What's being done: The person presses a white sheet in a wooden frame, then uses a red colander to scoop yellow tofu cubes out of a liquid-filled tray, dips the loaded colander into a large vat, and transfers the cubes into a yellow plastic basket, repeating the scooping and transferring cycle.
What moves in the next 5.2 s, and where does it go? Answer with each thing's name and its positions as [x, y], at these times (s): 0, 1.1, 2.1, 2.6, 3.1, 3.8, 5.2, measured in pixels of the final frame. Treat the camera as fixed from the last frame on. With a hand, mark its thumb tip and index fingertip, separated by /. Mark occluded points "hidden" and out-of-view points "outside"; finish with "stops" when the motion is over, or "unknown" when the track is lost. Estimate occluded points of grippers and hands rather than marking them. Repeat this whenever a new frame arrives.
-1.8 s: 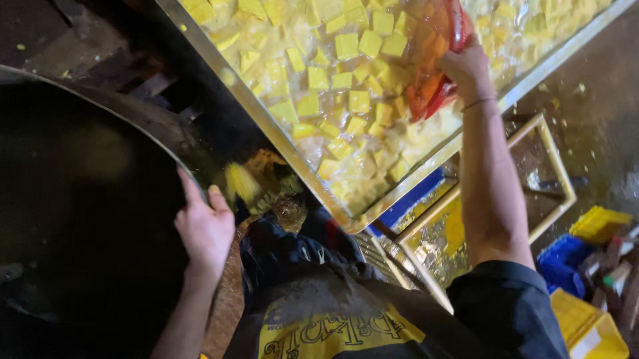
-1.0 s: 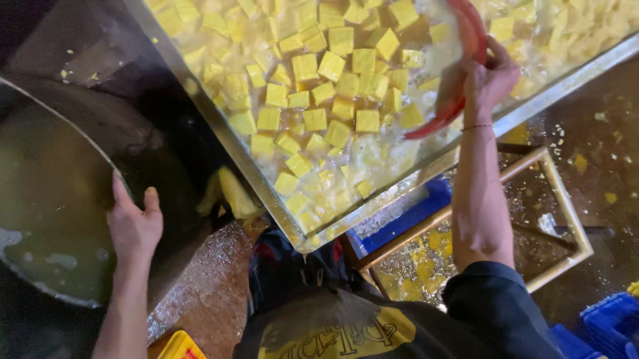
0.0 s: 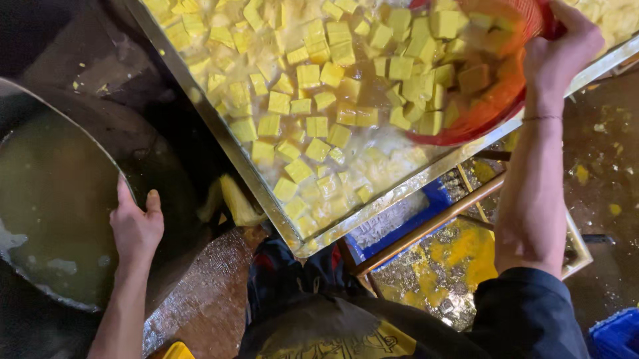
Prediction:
red plastic colander: [473, 68] [443, 69] [446, 59] [331, 97] outside outside outside
left hand: [154, 192]/[121, 168] [151, 191]/[113, 167] [395, 95]/[384, 81] [264, 187]/[253, 145] outside outside outside
right hand: [548, 38]/[545, 3] [483, 79]/[504, 53] [503, 90]/[515, 59] [457, 122]/[497, 51] outside outside outside

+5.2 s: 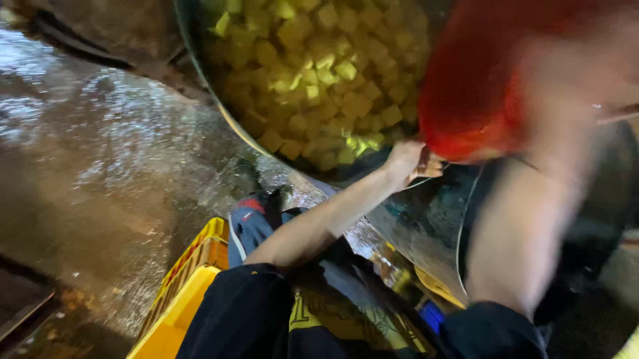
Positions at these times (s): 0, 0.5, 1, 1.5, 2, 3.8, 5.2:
red plastic colander: [489, 75] [534, 112] [352, 100] [343, 106] [443, 190] outside outside
left hand: [428, 132]/[436, 130] [343, 158]/[340, 147] [290, 62]/[277, 36] [298, 71]/[297, 18] [388, 78]/[392, 69] unknown
right hand: [535, 52]/[579, 10] [546, 173]/[573, 149] [416, 105]/[422, 81] [387, 126]/[408, 106] [468, 241]/[504, 239] outside outside

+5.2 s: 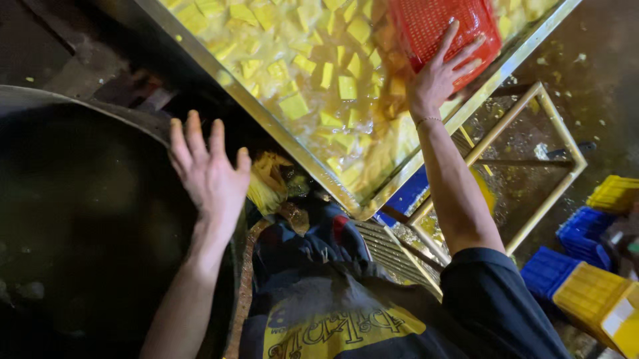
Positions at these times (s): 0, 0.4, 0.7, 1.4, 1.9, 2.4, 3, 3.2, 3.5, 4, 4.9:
red plastic colander: [445, 38] [428, 55] [425, 42] [417, 42] [411, 44] [454, 34] [445, 37] [443, 34] [430, 33] [426, 30] [399, 83]
left hand: [244, 153]/[218, 124] [250, 158]/[229, 133] [237, 159]/[216, 141] [217, 155]/[208, 147] [218, 156]/[210, 148] [219, 159]/[212, 151] [218, 157]/[212, 149] [216, 156]/[211, 149] [230, 149]/[222, 140] [392, 64]/[372, 60] [332, 203]/[307, 163]
right hand: [416, 65]/[464, 14] [422, 58]/[460, 18] [434, 35]/[441, 26] [440, 35]/[448, 8] [462, 46]/[474, 19] outside [463, 25]/outside [466, 34]/[480, 2] [475, 43]/[489, 12] [474, 49]/[484, 23] [519, 68]/[528, 55]

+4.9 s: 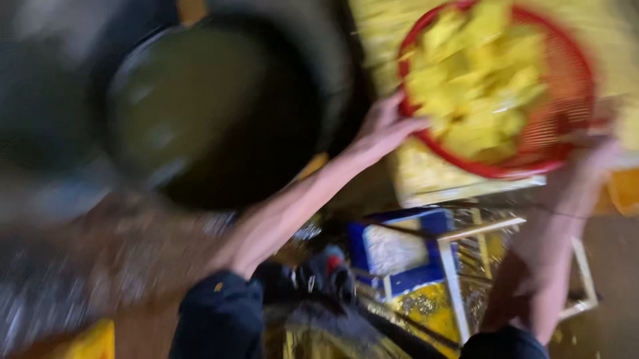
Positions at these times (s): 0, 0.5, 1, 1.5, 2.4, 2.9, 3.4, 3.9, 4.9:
red plastic colander: [496, 86] outside outside outside outside outside outside outside outside
left hand: [430, 122]/[425, 96] outside outside outside outside outside outside outside outside

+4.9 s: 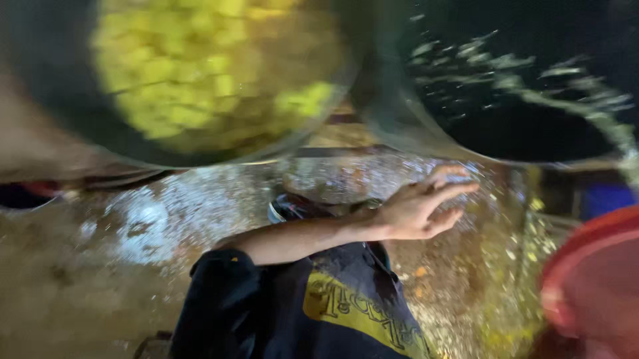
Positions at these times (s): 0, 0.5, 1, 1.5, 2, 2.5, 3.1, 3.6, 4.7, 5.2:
red plastic colander: [597, 294] [565, 320] outside outside outside outside outside outside outside outside
left hand: [457, 217]/[472, 186] outside outside outside outside outside outside outside outside outside
right hand: [565, 307]/[569, 297] [522, 328]/[521, 319] outside outside outside outside outside outside outside outside

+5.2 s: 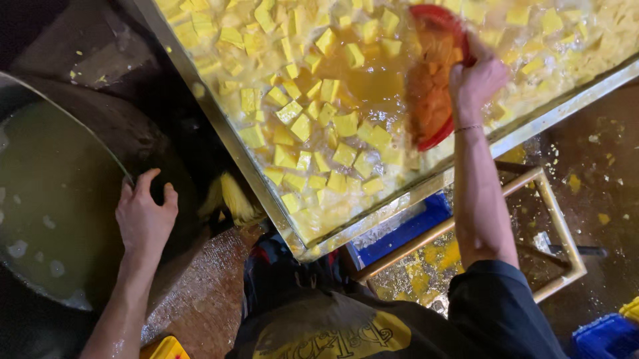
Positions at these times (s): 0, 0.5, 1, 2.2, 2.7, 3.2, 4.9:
red plastic colander: [437, 76] [433, 71] [427, 66] [393, 61] outside outside outside
left hand: [168, 185]/[156, 170] [165, 179]/[153, 165] [171, 172]/[139, 153] [292, 154]/[289, 125] outside outside outside
right hand: [473, 57]/[472, 29] [460, 65]/[477, 39] [473, 81]/[494, 53] [579, 72]/[576, 65] unknown

